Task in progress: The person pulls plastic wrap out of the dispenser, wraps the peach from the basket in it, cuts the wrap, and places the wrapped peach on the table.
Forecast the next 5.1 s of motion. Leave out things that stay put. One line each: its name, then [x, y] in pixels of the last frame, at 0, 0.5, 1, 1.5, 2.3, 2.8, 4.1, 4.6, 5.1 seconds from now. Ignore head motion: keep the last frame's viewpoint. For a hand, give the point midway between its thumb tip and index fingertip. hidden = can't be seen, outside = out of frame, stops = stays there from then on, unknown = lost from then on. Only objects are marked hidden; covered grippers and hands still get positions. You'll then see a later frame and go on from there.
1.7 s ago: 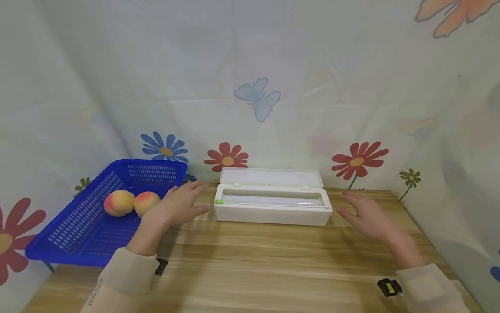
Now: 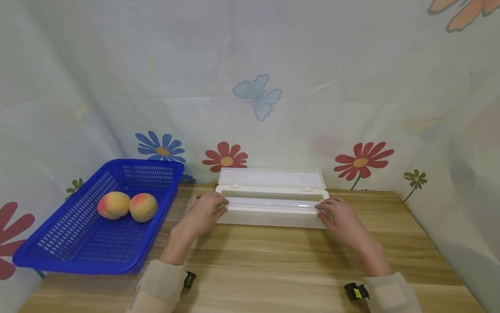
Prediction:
clear plastic wrap: [272, 204] [272, 203] [272, 203] [272, 202] [273, 202] [273, 199] [275, 193] stops
left hand: [232, 206] [232, 202] [232, 202] [233, 200] [232, 195] [232, 192] [229, 185] [228, 182] [227, 179]
right hand: [318, 210] [318, 210] [319, 211] [320, 209] [321, 204] [323, 200] [328, 193] [331, 190] [336, 188]

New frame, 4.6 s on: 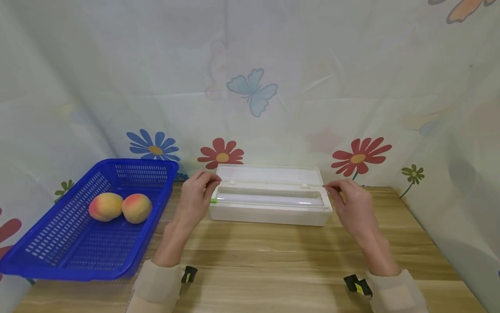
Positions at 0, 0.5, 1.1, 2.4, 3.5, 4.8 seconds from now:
clear plastic wrap: [272, 191] [272, 191] [274, 191] [275, 194] [278, 200] [278, 218]
left hand: [224, 181] [222, 179] [220, 178] [217, 188] [215, 194] [219, 227]
right hand: [329, 188] [334, 186] [337, 186] [346, 196] [351, 203] [349, 239]

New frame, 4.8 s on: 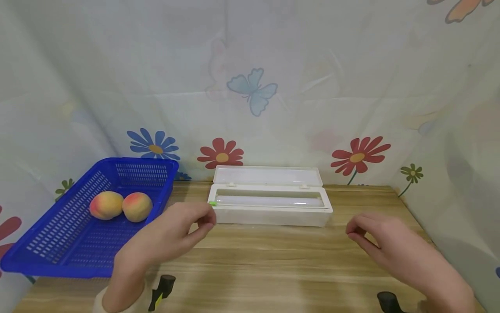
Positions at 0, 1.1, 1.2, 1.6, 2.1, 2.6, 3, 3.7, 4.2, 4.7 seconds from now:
clear plastic wrap: [277, 217] [274, 236] [274, 237] [271, 243] [270, 247] stops
left hand: [219, 225] [222, 260] [220, 260] [222, 267] [221, 270] [224, 269] [223, 265] [210, 236] [176, 219] [158, 190]
right hand: [348, 237] [332, 264] [331, 264] [330, 268] [326, 276] [325, 270] [324, 263] [331, 234] stops

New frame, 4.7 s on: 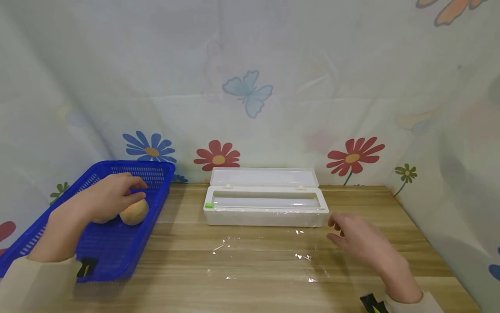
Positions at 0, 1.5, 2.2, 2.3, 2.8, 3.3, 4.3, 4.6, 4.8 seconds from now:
yellow-pink peach: [134, 210] [134, 215] [134, 209] [134, 204] [143, 183] [174, 184] [238, 225] [251, 234] [261, 241]
left hand: [155, 193] [147, 208] [147, 200] [147, 196] [153, 176] [183, 178] [247, 220] [260, 230] [268, 234]
right hand: [329, 232] [328, 233] [327, 234] [327, 234] [327, 234] [326, 234] [318, 236] [316, 236] [313, 237]

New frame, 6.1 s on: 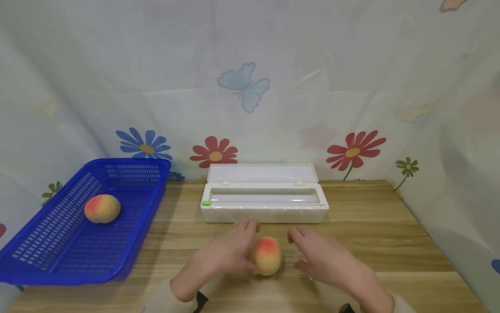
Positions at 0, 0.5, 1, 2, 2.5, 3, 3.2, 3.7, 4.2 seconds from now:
clear plastic wrap: [272, 232] [272, 232] [268, 231] [264, 230] [280, 234] [283, 233] [283, 231] [281, 230] [280, 228]
yellow-pink peach: [266, 256] [266, 256] [266, 256] [265, 253] [265, 239] [265, 232] stops
left hand: [262, 250] [235, 271] [234, 270] [235, 258] [245, 237] [251, 230] [252, 228] [253, 224] [254, 224]
right hand: [296, 253] [303, 274] [302, 273] [306, 272] [304, 256] [302, 242] [301, 236] [297, 231] [299, 230]

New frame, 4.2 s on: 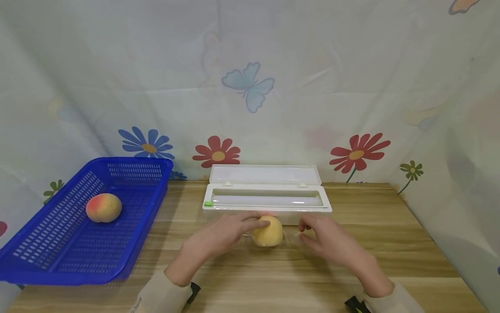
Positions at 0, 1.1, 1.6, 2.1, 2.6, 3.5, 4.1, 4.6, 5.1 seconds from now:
clear plastic wrap: [287, 231] [287, 231] [287, 230] [287, 229] [287, 222] [260, 218] [259, 217] [252, 220] [254, 220]
yellow-pink peach: [267, 230] [266, 230] [266, 230] [266, 230] [268, 228] [265, 224] [265, 222] [266, 219] [266, 218]
left hand: [257, 226] [257, 223] [261, 229] [271, 231] [270, 226] [266, 215] [266, 210] [250, 207] [252, 203]
right hand: [302, 232] [274, 264] [272, 262] [271, 261] [275, 251] [273, 234] [269, 224] [271, 221] [272, 218]

